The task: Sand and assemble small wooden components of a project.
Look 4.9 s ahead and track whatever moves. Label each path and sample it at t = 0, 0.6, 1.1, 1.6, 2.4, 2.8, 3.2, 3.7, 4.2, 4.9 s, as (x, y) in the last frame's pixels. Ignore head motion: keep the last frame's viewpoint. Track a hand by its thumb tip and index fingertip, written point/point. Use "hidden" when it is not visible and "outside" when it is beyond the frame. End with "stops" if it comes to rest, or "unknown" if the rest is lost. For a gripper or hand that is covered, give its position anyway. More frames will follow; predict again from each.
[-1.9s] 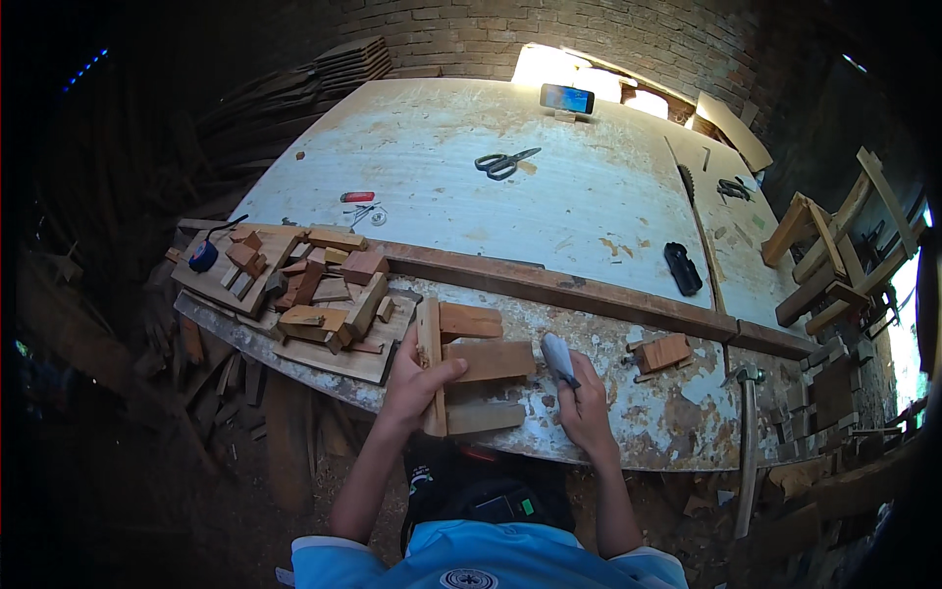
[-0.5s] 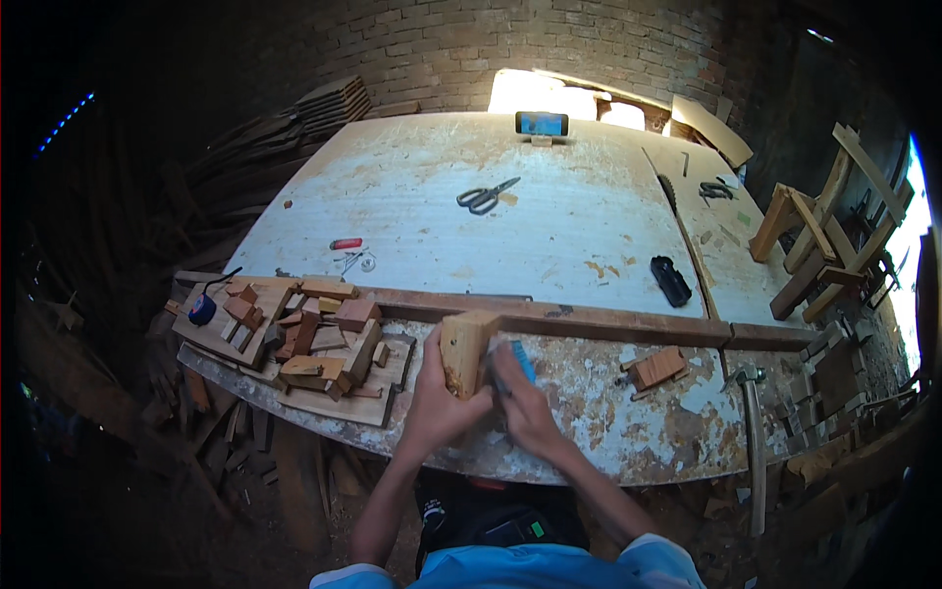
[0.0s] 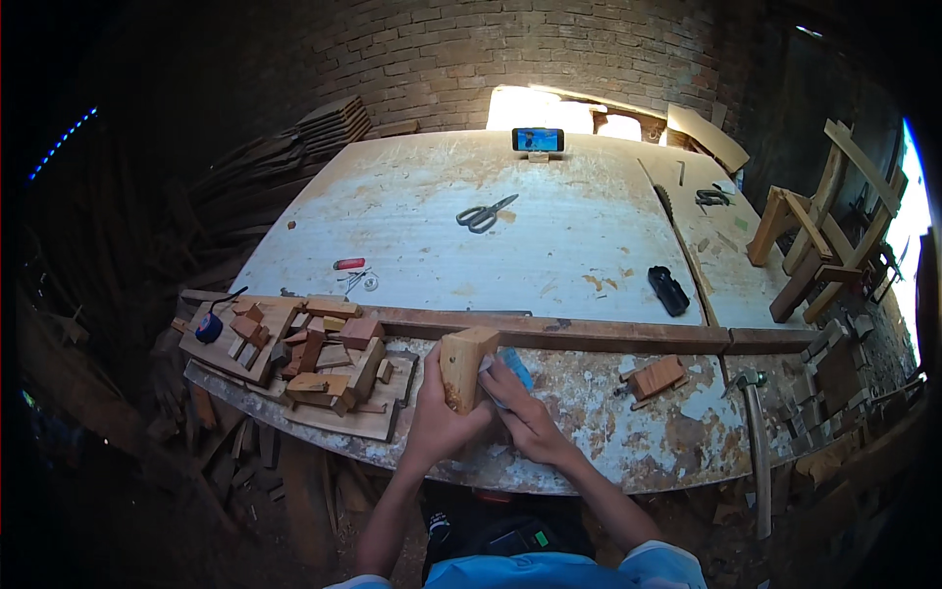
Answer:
three-pronged wooden assembly: (465, 368) (482, 375) (495, 384) (500, 390) (503, 375) (497, 374) (505, 378) (488, 367) (493, 365) (472, 367)
blue sandpaper: (509, 370) (545, 355) (524, 343) (555, 371) (559, 390) (544, 390) (545, 394) (528, 400) (529, 399) (518, 384)
left hand: (487, 402)/(443, 337) (496, 393)/(465, 366) (504, 406)/(474, 376) (506, 407)/(478, 374) (510, 395)/(487, 350) (503, 394)/(480, 357) (509, 399)/(485, 359) (499, 390)/(475, 351) (499, 388)/(477, 348) (486, 369)/(471, 338)
right hand: (506, 398)/(488, 361) (525, 407)/(508, 365) (528, 397)/(512, 357) (534, 413)/(517, 377) (543, 403)/(533, 379) (517, 428)/(510, 402) (551, 414)/(537, 378) (546, 430)/(525, 391) (545, 417)/(522, 383) (533, 412)/(521, 375)

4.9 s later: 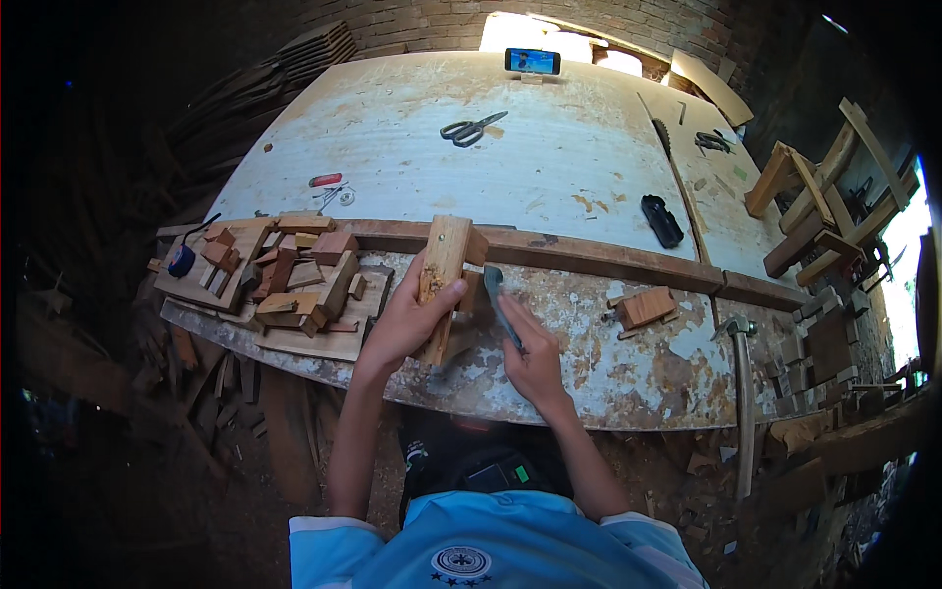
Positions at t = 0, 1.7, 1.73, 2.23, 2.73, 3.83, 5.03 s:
three-pronged wooden assembly: (449, 280) (466, 318) (465, 318) (472, 309) (484, 276) (488, 288) (466, 296)
blue sandpaper: (499, 302) (506, 344) (505, 344) (511, 320) (518, 292) hidden (490, 290)
left hand: (465, 282)/(449, 249) (463, 349)/(460, 307) (464, 347)/(458, 305) (477, 323)/(453, 261) (488, 258)/(465, 198) (491, 271)/(462, 226) (461, 274)/(436, 233)
right hand: (514, 334)/(503, 292) (515, 367)/(501, 319) (511, 368)/(496, 319) (507, 363)/(495, 319) (510, 308)/(512, 254) (499, 294)/(494, 280) (506, 283)/(487, 278)

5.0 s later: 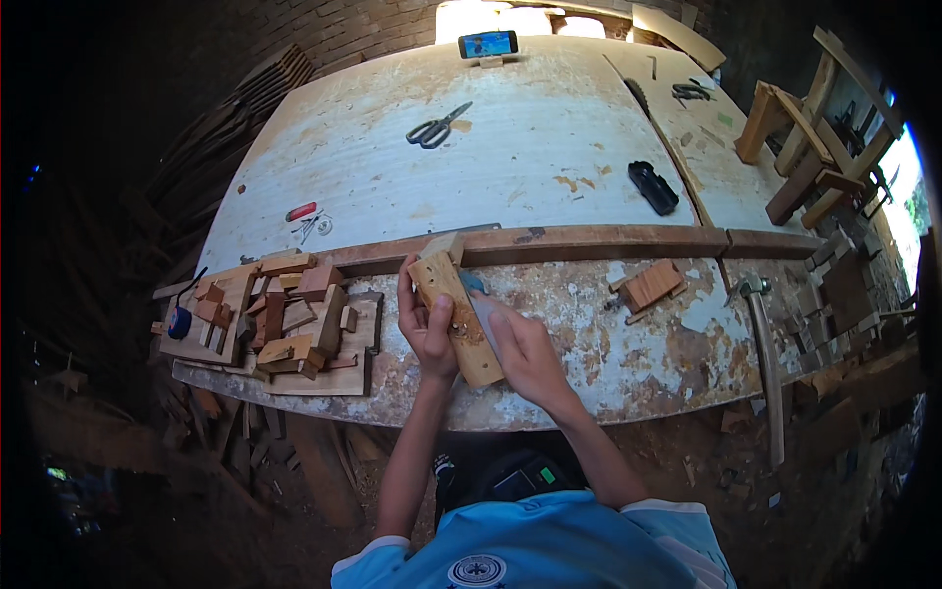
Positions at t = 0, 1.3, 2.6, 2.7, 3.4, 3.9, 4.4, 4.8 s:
three-pronged wooden assembly: (456, 312) (455, 296) (457, 298) (459, 299) (469, 293) stops
blue sandpaper: (480, 302) (507, 234) (513, 268) (502, 288) (509, 296) (493, 327) (489, 358) (493, 350)
left hand: (446, 292)/(413, 252) (455, 326)/(420, 289) (450, 322)/(428, 293) (452, 323)/(428, 301) (475, 330)/(438, 307) stops
right hand: (495, 293)/(475, 289) (529, 288)/(500, 235) (526, 309)/(504, 266) (509, 328)/(486, 289) (514, 324)/(500, 272) (505, 325)/(484, 284) (502, 359)/(466, 330) (509, 350)/(478, 314)

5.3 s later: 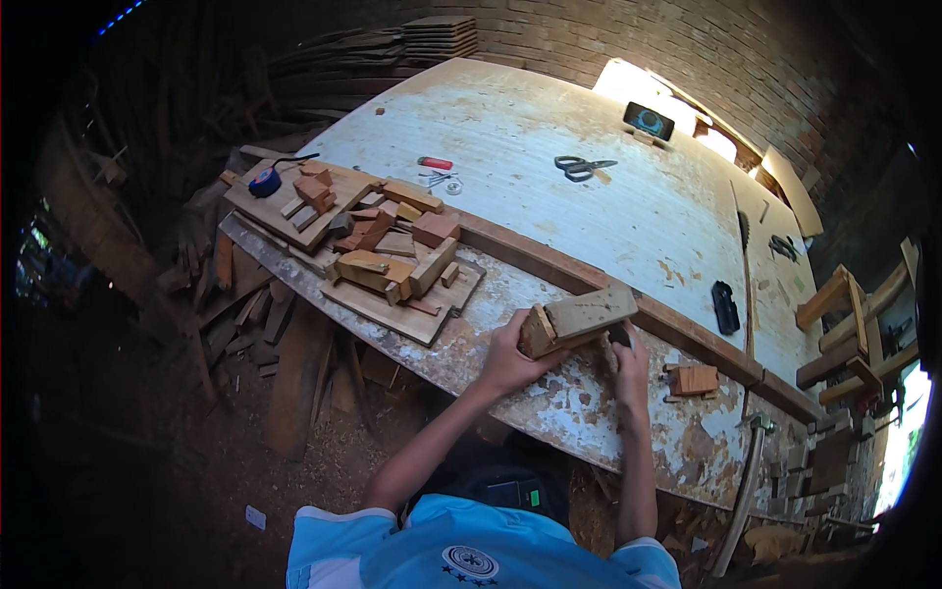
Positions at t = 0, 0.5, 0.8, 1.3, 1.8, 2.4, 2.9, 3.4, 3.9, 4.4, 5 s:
three-pronged wooden assembly: (578, 320) (585, 329) (584, 331) (565, 343) (552, 346) (586, 357) stops
blue sandpaper: (618, 336) (612, 293) (615, 297) (573, 355) (572, 343) (643, 355) (628, 366) (639, 378) (651, 392) (642, 401) (718, 312)
blue tape measure: (263, 183) (263, 183) (263, 183) (263, 183) (263, 183) (263, 183) (263, 183) (263, 183) (263, 183) (258, 187) (388, 213)
left hand: (568, 350)/(547, 315) (567, 360)/(550, 317) (568, 367)/(551, 324) (550, 332)/(549, 323) (539, 337)/(540, 334) (556, 352)/(540, 343) unknown
right hand: (617, 340)/(623, 311) (622, 342)/(603, 326) (624, 347)/(616, 328) (557, 387)/(563, 346) (566, 374)/(577, 334) (629, 385)/(643, 356) (621, 394)/(637, 368) (625, 399)/(635, 374) (638, 402)/(639, 385) (629, 412)/(626, 394) (657, 330)/(705, 287)

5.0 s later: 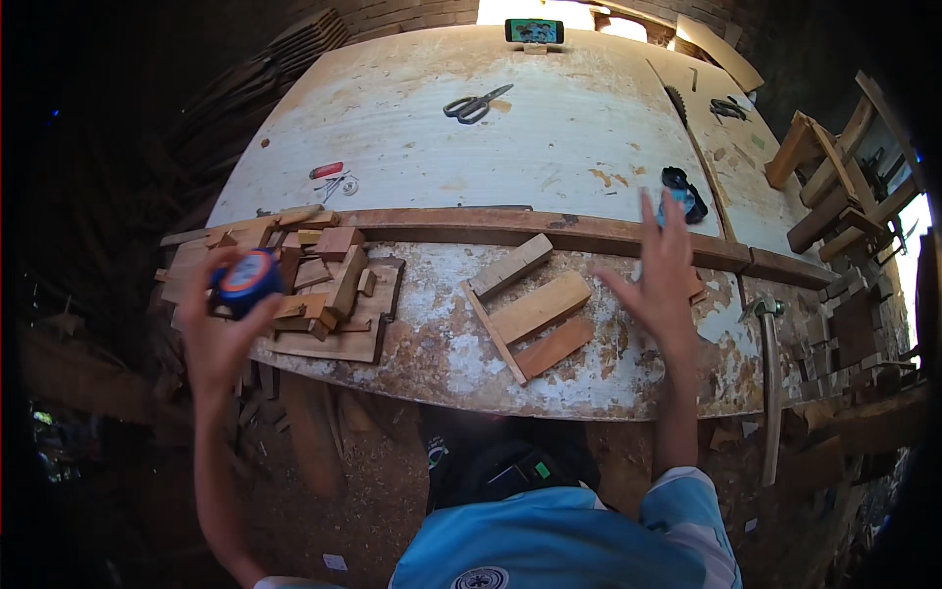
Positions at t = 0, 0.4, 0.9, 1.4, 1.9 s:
blue sandpaper: (676, 205) (656, 218) stops
blue tape measure: (246, 281) (564, 315) (563, 273) (613, 260) (607, 257)
left hand: (271, 305)/(239, 259) (545, 303)/(537, 287) (520, 258)/(522, 277) (449, 315)/(446, 320) (497, 324)/(478, 327)
right hand: (606, 255)/(643, 188) (520, 316)/(523, 260) (550, 309)/(554, 248) (613, 271)/(606, 235) (614, 277)/(597, 229)

